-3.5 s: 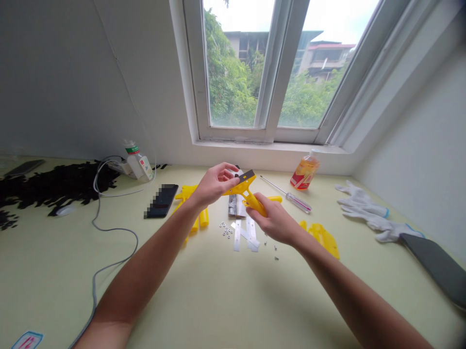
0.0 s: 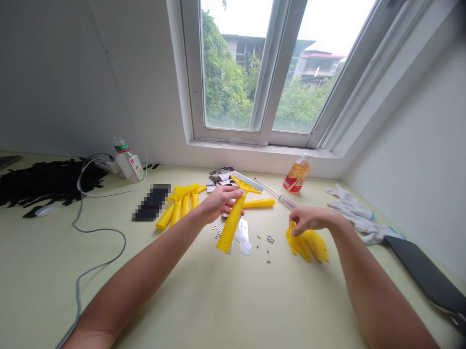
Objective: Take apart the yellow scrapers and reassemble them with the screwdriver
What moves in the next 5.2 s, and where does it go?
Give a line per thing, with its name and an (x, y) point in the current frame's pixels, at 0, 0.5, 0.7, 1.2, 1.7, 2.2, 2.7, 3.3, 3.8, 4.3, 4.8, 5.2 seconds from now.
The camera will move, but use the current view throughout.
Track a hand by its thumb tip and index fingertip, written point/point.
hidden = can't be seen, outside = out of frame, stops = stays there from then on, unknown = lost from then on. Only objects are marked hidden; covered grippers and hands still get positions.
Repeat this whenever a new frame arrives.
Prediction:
yellow scraper handle with blade: (234, 215) (235, 220) (236, 221) (238, 224) (240, 226) (239, 227) (235, 231) (234, 232) (234, 233) (226, 225) (219, 215) (217, 215)
yellow scraper cover plate: (293, 237) (283, 191) (286, 178) (264, 185) (256, 191) (255, 195) (252, 197) (258, 203) (260, 204) (252, 199) (242, 189) (240, 186)
left hand: (248, 193)/(244, 196) (252, 197)/(247, 202) (253, 197)/(247, 202) (256, 201)/(251, 206) (257, 203)/(253, 208) (256, 201)/(254, 202) (254, 196)/(251, 201) (260, 203)/(256, 208) (262, 205)/(257, 209) (254, 198)/(249, 204) (244, 188)/(241, 192) (241, 186)/(238, 191)
right hand: (295, 235)/(294, 229) (298, 187)/(289, 187) (303, 181)/(294, 180) (276, 186)/(273, 188) (266, 192)/(264, 193) (264, 195)/(263, 198) (261, 200)/(261, 203) (262, 200)/(261, 206) (264, 202)/(261, 206) (265, 205)/(266, 213) (266, 223)/(267, 225) (286, 216)/(283, 219)

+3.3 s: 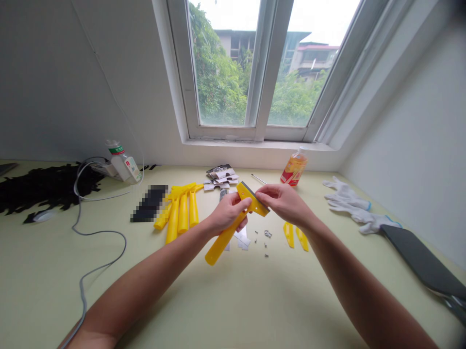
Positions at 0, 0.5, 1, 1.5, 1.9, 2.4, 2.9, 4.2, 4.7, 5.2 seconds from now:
yellow scraper handle with blade: (229, 229) (229, 230) (222, 222) (215, 213) (212, 213) (213, 212) (212, 213) (212, 210) stops
yellow scraper cover plate: (251, 199) (253, 200) (246, 195) (235, 186) (233, 183) stops
left hand: (254, 198)/(251, 204) (256, 201)/(251, 205) (248, 194)/(244, 201) (238, 185)/(236, 189) (235, 183)/(233, 188) stops
right hand: (257, 195)/(256, 201) (259, 198)/(256, 201) (259, 201)/(261, 209) (262, 219)/(263, 220) (280, 210)/(278, 213) (283, 212)/(283, 219) (281, 212)/(281, 221) (266, 222)/(263, 225) (260, 236)/(256, 234) (255, 233)/(255, 232)

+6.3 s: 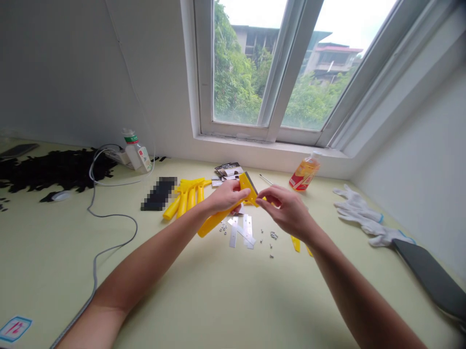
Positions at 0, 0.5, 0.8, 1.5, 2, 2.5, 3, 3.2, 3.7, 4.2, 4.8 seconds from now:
yellow scraper handle with blade: (225, 210) (234, 224) (235, 224) (243, 208) (241, 208) (239, 206) (240, 206) (233, 200) (227, 201) (237, 213) (237, 214)
yellow scraper cover plate: (248, 189) (262, 208) (263, 210) (273, 205) (270, 205) hidden hidden hidden (246, 173) (259, 183) (261, 185)
small silver screw: (262, 231) (262, 231) (262, 231) (262, 231) (262, 231) (262, 231) (262, 231) (262, 231) (262, 229) (272, 189) (270, 191)
left hand: (252, 192)/(249, 196) (265, 211)/(258, 217) (264, 213)/(257, 219) (260, 212)/(269, 212) (255, 210)/(264, 209) (254, 207)/(267, 200) (253, 207)/(266, 198) (243, 198)/(259, 189) (253, 186)/(249, 180) (265, 197)/(264, 191) (265, 198)/(263, 194)
right hand: (258, 201)/(258, 204) (261, 200)/(265, 192) (259, 202)/(259, 187) (269, 194)/(272, 180) (270, 192)/(271, 180) (272, 190)/(271, 180) (274, 188)/(272, 179) (271, 199)/(268, 199) (265, 229)/(264, 231) (273, 192)/(271, 190) (269, 191)/(274, 181)

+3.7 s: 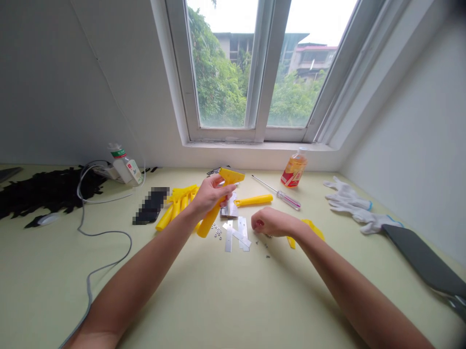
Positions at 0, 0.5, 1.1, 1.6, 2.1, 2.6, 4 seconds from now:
yellow scraper handle with blade: (216, 206) (225, 217) (226, 218) (223, 213) (221, 214) (221, 216) (203, 200)
yellow scraper cover plate: (232, 176) (244, 185) (246, 187) (233, 178) (230, 178) (230, 175) (209, 158)
screwdriver with clear purple handle: (279, 195) hidden hidden (280, 193) (321, 169) (331, 169) (310, 163)
small silver screw: (256, 230) (257, 189) (257, 192) (243, 179) (239, 179) (243, 177) (223, 158)
left hand: (239, 188)/(236, 183) (250, 198)/(250, 192) (251, 199)/(250, 195) (240, 187)/(233, 185) (238, 186)/(231, 185) (238, 183)/(230, 183) (220, 167)/(213, 169)
right hand: (258, 229)/(258, 232) (258, 192)/(257, 190) (256, 191)/(260, 181) (285, 197)/(289, 197) (358, 149)/(363, 151) (404, 147)/(394, 153) (356, 162)/(359, 150)

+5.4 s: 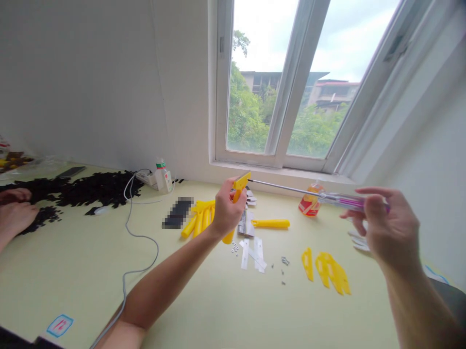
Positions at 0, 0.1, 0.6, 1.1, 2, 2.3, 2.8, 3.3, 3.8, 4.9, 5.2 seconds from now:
yellow scraper handle with blade: (233, 210) (231, 210) (230, 207) (231, 209) (232, 209) (233, 212) (230, 212) (223, 208) (230, 210) (234, 214) (234, 213)
yellow scraper cover plate: (242, 181) (240, 181) (237, 178) (238, 179) (240, 179) (241, 182) (238, 183) (227, 177) (241, 180) (245, 185) hidden
screwdriver with clear purple handle: (323, 196) (317, 193) (317, 195) (314, 195) (310, 194) (310, 197) (302, 196) (319, 198) (294, 216) (296, 222) (296, 222)
small silver nut: hidden hidden hidden hidden hidden hidden hidden hidden hidden (235, 260) (247, 237)
left hand: (247, 191)/(244, 186) (246, 190)/(243, 186) (243, 186)/(238, 184) (245, 188)/(240, 187) (248, 188)/(242, 186) (249, 189)/(244, 186) (247, 190)/(241, 185) (238, 183)/(232, 180) (249, 189)/(242, 182) (248, 192)/(245, 191) (252, 196)/(255, 193)
right hand: (356, 200)/(359, 187) (348, 206)/(359, 181) (346, 203)/(348, 186) unknown

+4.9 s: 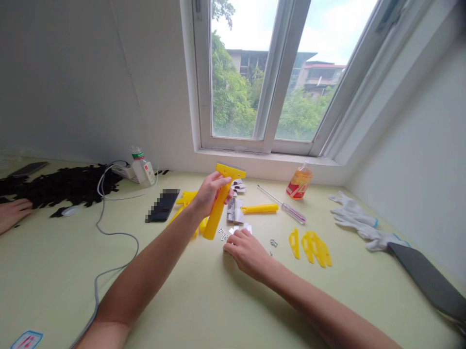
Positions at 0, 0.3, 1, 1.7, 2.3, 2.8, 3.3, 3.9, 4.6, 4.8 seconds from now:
yellow scraper handle with blade: (219, 204) (219, 203) (234, 210) (234, 210) (228, 211) (227, 209) (226, 209) (225, 209) (237, 219) (237, 220)
small silver screw: (262, 250) (262, 250) (262, 250) (262, 250) (262, 249) (259, 251) (256, 254) (259, 253) (264, 218) (261, 214)
small silver nut: (224, 248) (235, 226) (265, 208) (264, 206) hidden hidden hidden hidden hidden hidden
left hand: (234, 179)/(231, 179) (238, 183)/(242, 180) (248, 206)/(259, 205) (247, 206)/(260, 205) (248, 194)/(250, 192) (244, 190)/(241, 185) (244, 190)/(241, 186) (243, 191)/(240, 186) (255, 202)/(254, 197) (254, 202)/(253, 197)
right hand: (234, 251)/(228, 256) (243, 231)/(240, 231) (267, 208)/(266, 208) (266, 204)/(270, 185) (268, 251)/(263, 251) (267, 246)/(263, 246) (265, 257)/(261, 257) (269, 258)/(265, 260) (270, 223)/(267, 224) (267, 218)/(262, 221)

